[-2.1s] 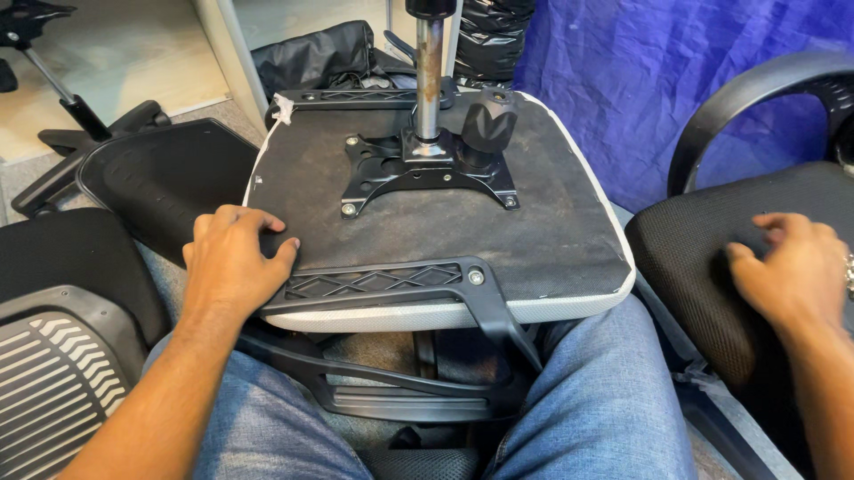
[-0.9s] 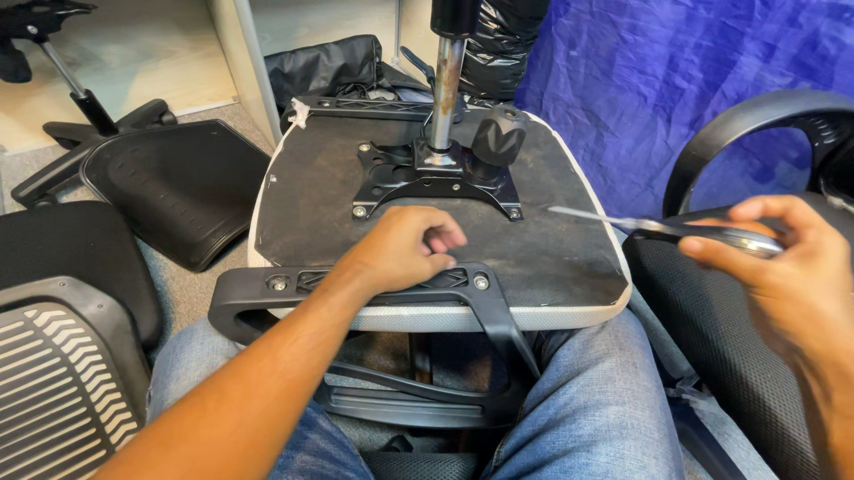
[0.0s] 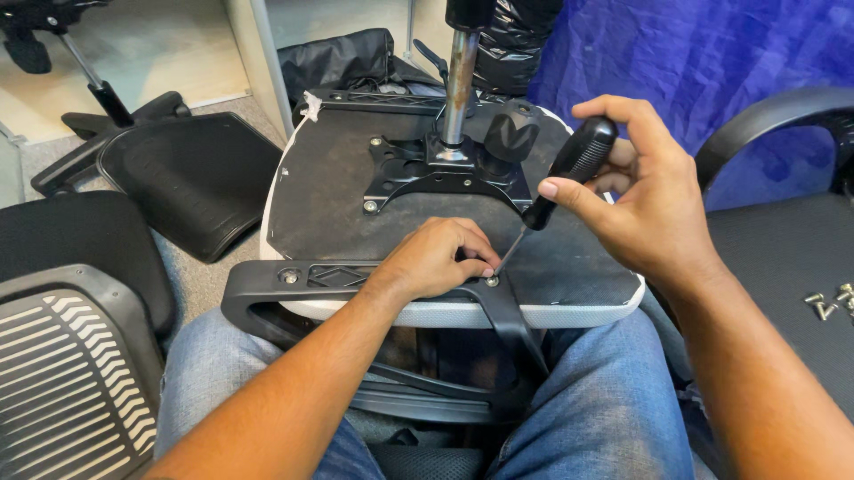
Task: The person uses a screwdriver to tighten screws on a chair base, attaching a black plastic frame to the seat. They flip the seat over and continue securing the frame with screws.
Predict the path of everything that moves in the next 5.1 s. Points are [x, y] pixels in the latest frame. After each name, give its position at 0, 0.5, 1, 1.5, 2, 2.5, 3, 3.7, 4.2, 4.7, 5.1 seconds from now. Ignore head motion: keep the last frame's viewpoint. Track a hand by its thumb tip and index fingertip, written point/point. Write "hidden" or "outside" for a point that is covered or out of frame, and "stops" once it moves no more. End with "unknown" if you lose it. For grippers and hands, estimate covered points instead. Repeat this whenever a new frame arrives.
left hand: [488, 273]/[499, 265] [485, 276]/[497, 267] [484, 278]/[495, 268] [491, 286]/[496, 271] [490, 285]/[495, 270] [490, 293]/[493, 269] [489, 293]/[493, 269] [488, 290]/[490, 269] [482, 274]/[493, 265] [516, 218]/[534, 184] [544, 221]/[533, 185]
right hand: [547, 186]/[580, 111] [550, 193]/[560, 116] [536, 154]/[541, 115] [575, 158]/[554, 115] [572, 133]/[578, 113] [586, 151]/[575, 110] [561, 148]/[567, 105] [544, 141]/[546, 101] [571, 136]/[548, 114] [595, 132]/[558, 111] [568, 132]/[569, 96]

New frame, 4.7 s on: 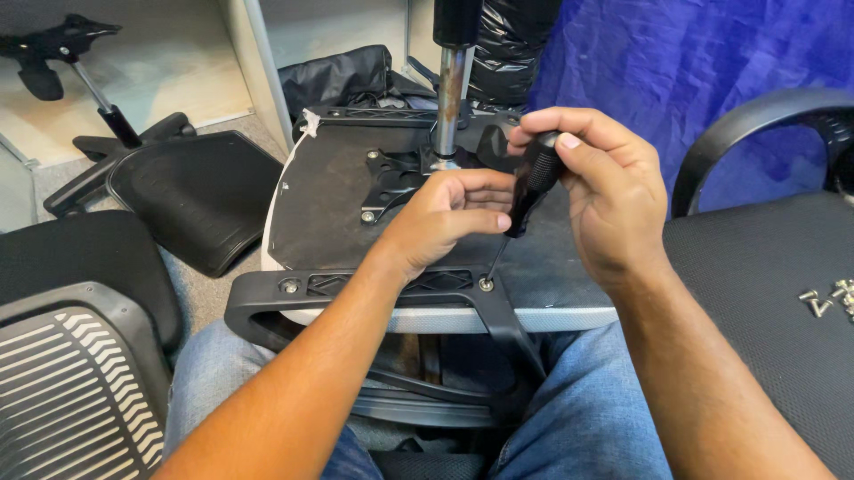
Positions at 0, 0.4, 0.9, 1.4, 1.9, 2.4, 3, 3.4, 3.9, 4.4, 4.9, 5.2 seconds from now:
left hand: [502, 222]/[519, 189] [529, 224]/[517, 190] [531, 219]/[517, 188] [530, 226]/[514, 193] [530, 219]/[517, 187] [522, 224]/[518, 181] [529, 229]/[515, 202] [534, 228]/[524, 191] [529, 227]/[541, 194] [532, 223]/[537, 188] [536, 228]/[514, 193] [534, 226]/[522, 184]
right hand: [566, 138]/[532, 120] [542, 139]/[542, 105] [535, 135]/[536, 99] [540, 127]/[526, 111] [528, 128]/[525, 102] [542, 128]/[528, 107] [531, 138]/[540, 115] [549, 125]/[530, 110] [562, 123]/[528, 112] [544, 134]/[523, 110] [534, 140]/[526, 108] [541, 134]/[532, 114]

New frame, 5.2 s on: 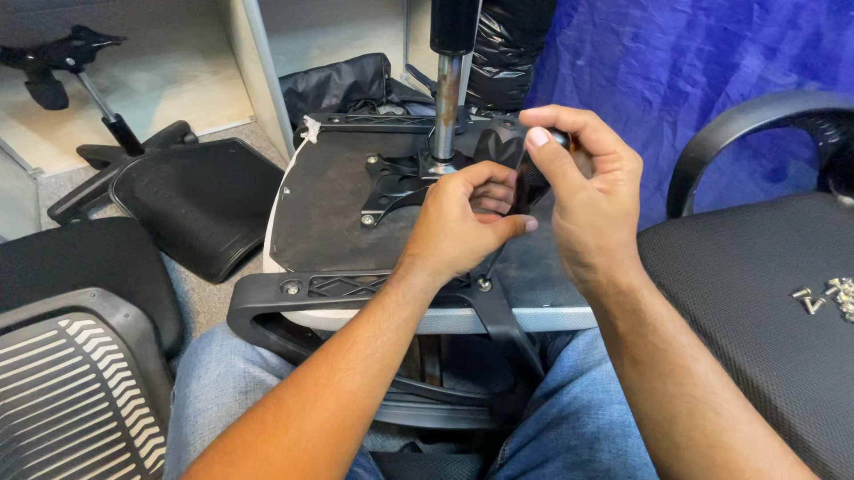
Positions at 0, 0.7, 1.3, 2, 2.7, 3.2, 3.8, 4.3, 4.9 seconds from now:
right hand: [536, 136]/[527, 117] [534, 137]/[534, 113] [549, 132]/[533, 109] [536, 130]/[531, 116] [530, 132]/[527, 115] [545, 122]/[522, 114] [537, 124]/[519, 114] [565, 113]/[528, 107] [540, 119]/[517, 119]

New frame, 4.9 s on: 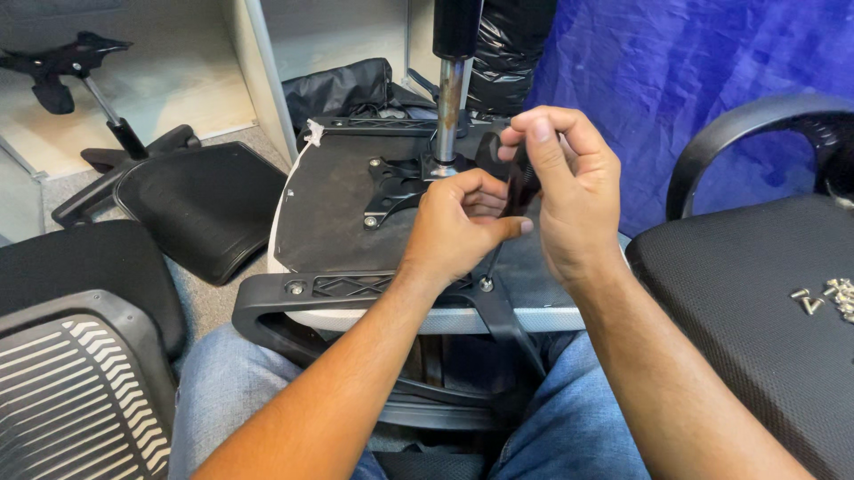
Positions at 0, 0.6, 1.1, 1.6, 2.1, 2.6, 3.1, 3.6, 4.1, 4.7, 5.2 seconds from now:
left hand: [528, 228]/[511, 200] [534, 222]/[512, 194] [526, 218]/[518, 183] [529, 226]/[527, 187] [532, 232]/[512, 190] [532, 234]/[515, 201] [527, 216]/[525, 185] [536, 218]/[523, 175] [532, 219]/[521, 178] [535, 220]/[523, 182] [526, 215]/[513, 179]
right hand: [538, 122]/[516, 122] [532, 124]/[520, 115] [549, 119]/[531, 106] [534, 125]/[526, 101] [546, 118]/[526, 111] [537, 131]/[528, 113] [585, 118]/[542, 103] [582, 113]/[547, 111] [574, 110]/[545, 105] [552, 119]/[536, 106] [540, 117]/[533, 103]

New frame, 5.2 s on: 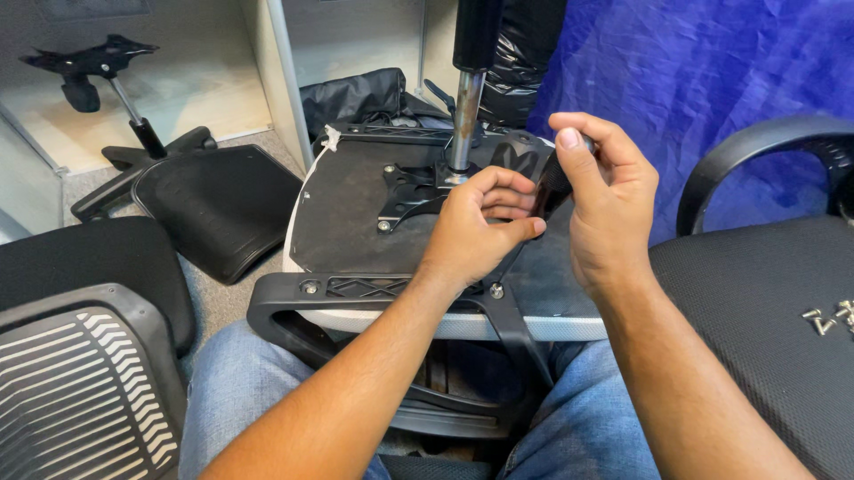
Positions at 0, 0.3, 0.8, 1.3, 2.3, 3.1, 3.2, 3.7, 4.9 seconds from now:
left hand: [543, 228]/[531, 192] [544, 228]/[533, 192] [546, 228]/[529, 198] [539, 222]/[542, 183] [550, 225]/[547, 194] [557, 233]/[538, 205] [550, 230]/[542, 198] [559, 239]/[538, 203] [497, 300]/[501, 275]
right hand: [563, 133]/[556, 119] [580, 130]/[552, 120] [562, 138]/[551, 123] [577, 131]/[545, 116] [582, 131]/[547, 116] [580, 140]/[559, 117] [591, 138]/[558, 116] [583, 134]/[573, 113] [587, 135]/[575, 124]

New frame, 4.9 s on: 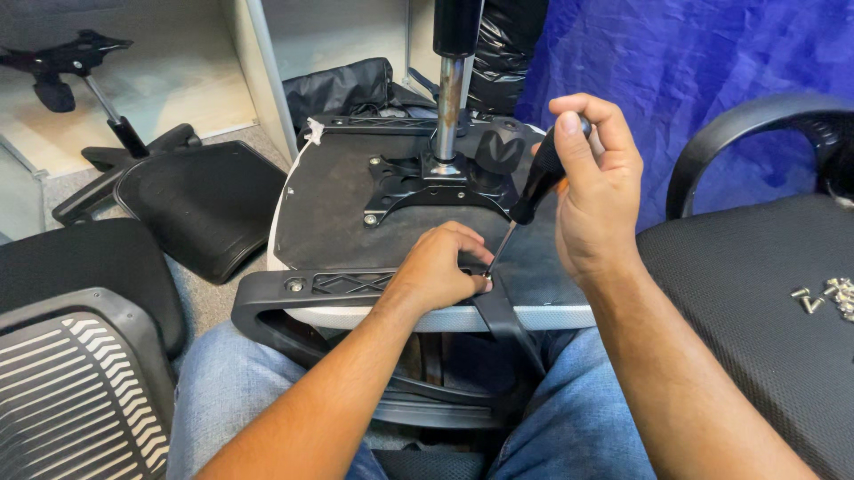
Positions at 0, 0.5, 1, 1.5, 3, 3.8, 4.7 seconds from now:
black-handled screwdriver: [531, 196] [527, 189] [581, 185] [566, 246] [494, 239] stops
silver screw: [487, 277] [490, 269] [488, 275] [484, 274] [480, 250] [473, 254] [571, 241]
left hand: [486, 288]/[490, 263] [489, 285]/[487, 269] [495, 285]/[479, 276] [494, 291]/[488, 266] [487, 256]/[483, 242] [478, 259]/[476, 246] [538, 264]/[536, 229]
right hand: [569, 117]/[557, 106] [540, 124]/[548, 103] [624, 128]/[660, 118] [626, 201]/[638, 214] [487, 259]/[490, 229] [487, 284]/[491, 275] [572, 253]/[572, 241]

